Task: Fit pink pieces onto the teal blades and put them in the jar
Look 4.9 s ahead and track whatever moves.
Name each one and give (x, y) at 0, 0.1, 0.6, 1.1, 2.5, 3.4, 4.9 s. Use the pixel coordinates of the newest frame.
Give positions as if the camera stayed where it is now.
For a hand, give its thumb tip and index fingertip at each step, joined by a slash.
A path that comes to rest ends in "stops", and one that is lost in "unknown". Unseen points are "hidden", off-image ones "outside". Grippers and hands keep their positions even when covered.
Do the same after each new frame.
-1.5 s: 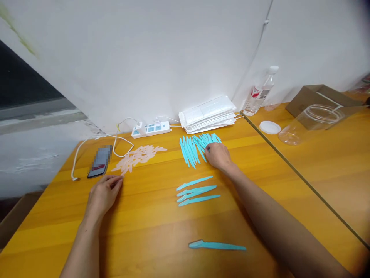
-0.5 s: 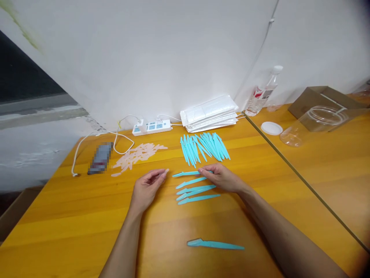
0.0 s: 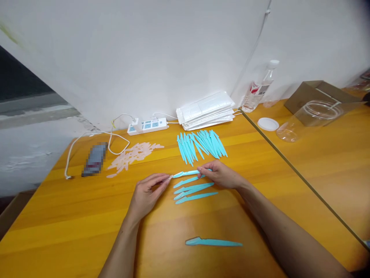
teal blade: (187, 173) (187, 173) (194, 185) (198, 203) stops
teal blade: hidden hidden hidden hidden (192, 166) (189, 177) (200, 210)
translucent pink cap: (173, 177) (171, 177) (177, 190) hidden hidden hidden hidden
translucent pink cap: (112, 176) (112, 176) (112, 176) (112, 176) (163, 173) (174, 180) hidden
left hand: (168, 183)/(171, 179) (167, 183)/(171, 179) (178, 195)/(182, 186) (169, 201)/(169, 199) (164, 179)/(166, 174) (172, 186)/(176, 181) (128, 178)/(121, 171)
right hand: (198, 169)/(200, 180) (198, 168)/(200, 180) (202, 166)/(204, 178) (206, 155)/(210, 161) (204, 173)/(201, 177) (200, 181)/(199, 187) (214, 151)/(215, 150)

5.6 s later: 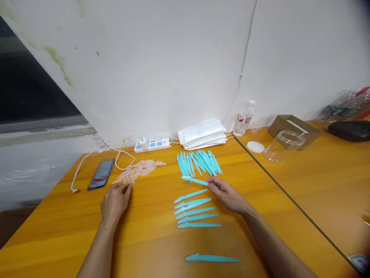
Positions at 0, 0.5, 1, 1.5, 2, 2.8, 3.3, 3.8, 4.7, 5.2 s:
teal blade: (197, 181) (193, 192) (193, 194) (192, 225) (198, 230) stops
teal blade: hidden hidden hidden hidden hidden hidden (203, 165) (194, 183) (192, 196) (200, 233)
translucent pink cap: (129, 184) (164, 202) (175, 195) (180, 229) hidden hidden hidden hidden hidden hidden
translucent pink cap: hidden hidden hidden hidden hidden (121, 186) (115, 190) (168, 188) (183, 197) hidden
left hand: (130, 186)/(129, 186) (165, 198)/(166, 197) (169, 196)/(169, 195) (183, 230)/(188, 223) (156, 208)/(157, 199) (121, 189)/(122, 184) (114, 192)/(113, 191) (165, 187)/(165, 182) (185, 202)/(188, 195) (184, 235)/(189, 225)
right hand: (208, 183)/(206, 186) (202, 193)/(202, 198) (203, 194)/(202, 202) (206, 217)/(209, 227) (211, 189)/(214, 191) (189, 170)/(191, 171) (202, 171)/(206, 171) (200, 187)/(202, 190) (196, 200)/(198, 202) (206, 179)/(212, 186)

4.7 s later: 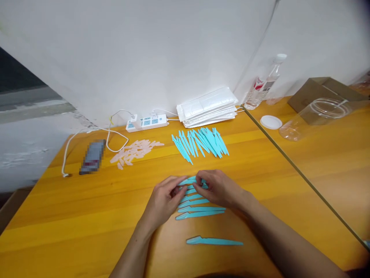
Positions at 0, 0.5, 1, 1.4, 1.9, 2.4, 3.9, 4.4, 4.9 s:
teal blade: (193, 181) (201, 219) stops
teal blade: hidden hidden hidden (194, 145) (188, 169) (189, 169) (207, 232) stops
teal blade: hidden hidden hidden hidden hidden hidden hidden (194, 147) (188, 169)
translucent pink cap: hidden hidden hidden (124, 162) (159, 168) (166, 169) hidden hidden hidden
translucent pink cap: hidden hidden hidden hidden hidden hidden (127, 164) (128, 164) (161, 167)
left hand: (184, 188)/(189, 180) (184, 222)/(189, 212) (126, 164)/(126, 160) (125, 165)/(123, 165) (154, 167)/(151, 164) (163, 171)/(160, 171) (125, 164)/(126, 164) (132, 165)/(127, 164) (162, 168)/(158, 162)
right hand: (197, 186)/(200, 187) (210, 163)/(216, 170) (188, 155)/(189, 156) (196, 149)/(194, 152) (201, 171)/(199, 174) (202, 170)/(200, 173) (186, 150)/(187, 150) (196, 154)/(195, 156) (193, 171)/(193, 173)

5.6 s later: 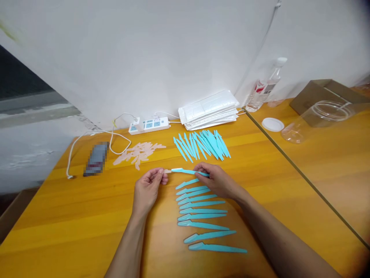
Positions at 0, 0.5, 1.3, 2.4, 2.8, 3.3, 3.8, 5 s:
teal blade: (191, 171) (192, 172) (193, 178) (234, 203) stops
teal blade: hidden hidden hidden hidden (215, 148) (203, 159) (192, 173) (194, 182)
translucent pink cap: (168, 171) (170, 173) (178, 176) hidden hidden hidden hidden hidden
translucent pink cap: hidden hidden hidden hidden (138, 167) (144, 175) (170, 170) (184, 180)
left hand: (164, 171)/(164, 170) (166, 175)/(168, 175) (175, 176)/(177, 176) (142, 169)/(143, 162) (139, 169)/(138, 165) (145, 178)/(144, 177) (165, 171)/(163, 167) (181, 180)/(185, 180)
right hand: (196, 174)/(196, 176) (198, 174)/(198, 177) (197, 177)/(197, 179) (214, 149)/(217, 146) (218, 147)/(217, 148) (210, 163)/(212, 164) (200, 175)/(202, 180) (202, 182)/(209, 191)

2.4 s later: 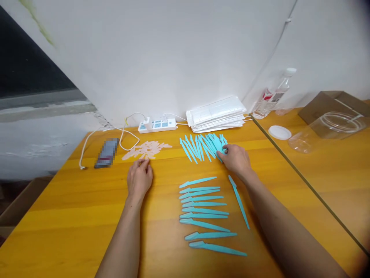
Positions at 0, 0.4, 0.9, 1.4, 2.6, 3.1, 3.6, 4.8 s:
teal blade: hidden (222, 149) (211, 157) (200, 169) (201, 177) (240, 186) (238, 197) (238, 197)
translucent pink cap: hidden (145, 163) (150, 172) (176, 168) (189, 178) (236, 172) hidden hidden
translucent pink cap: hidden hidden (144, 161) (144, 161) (144, 161) (144, 161) (144, 161) (166, 166)
left hand: (149, 166)/(150, 160) (146, 166)/(145, 162) (151, 174)/(150, 173) (171, 169)/(169, 165) (186, 178)/(190, 179) (169, 168)/(168, 163) (158, 166)/(158, 162) (167, 163)/(166, 158)
right hand: (219, 152)/(222, 150) (223, 150)/(223, 151) (215, 164)/(217, 166) (205, 175)/(206, 181) (206, 182)/(212, 191) (244, 190)/(244, 197) (231, 171)/(235, 175) unknown

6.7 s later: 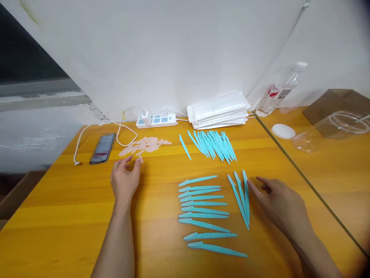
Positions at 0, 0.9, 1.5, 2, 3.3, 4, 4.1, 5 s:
teal blade: (185, 147) (185, 147) (199, 172) (199, 175) (241, 200) hidden hidden hidden
teal blade: hidden hidden hidden hidden hidden (188, 139) (194, 149) (200, 175)
translucent pink cap: hidden (149, 159) (181, 171) (181, 174) hidden hidden hidden hidden
translucent pink cap: hidden hidden hidden hidden (141, 153) (149, 155) (161, 161) (179, 173)
left hand: (139, 159)/(133, 156) (147, 162)/(149, 160) (177, 176)/(179, 173) (176, 179)/(180, 176) (139, 155)/(138, 151) (152, 157)/(150, 155) (158, 161)/(157, 160) (175, 169)/(176, 167)
right hand: (247, 182)/(253, 180) (196, 151)/(195, 154) (207, 174)/(207, 179) (205, 176)/(205, 181) (219, 158)/(221, 157) (195, 141)/(194, 144) (199, 150)/(198, 151) (206, 174)/(205, 180)

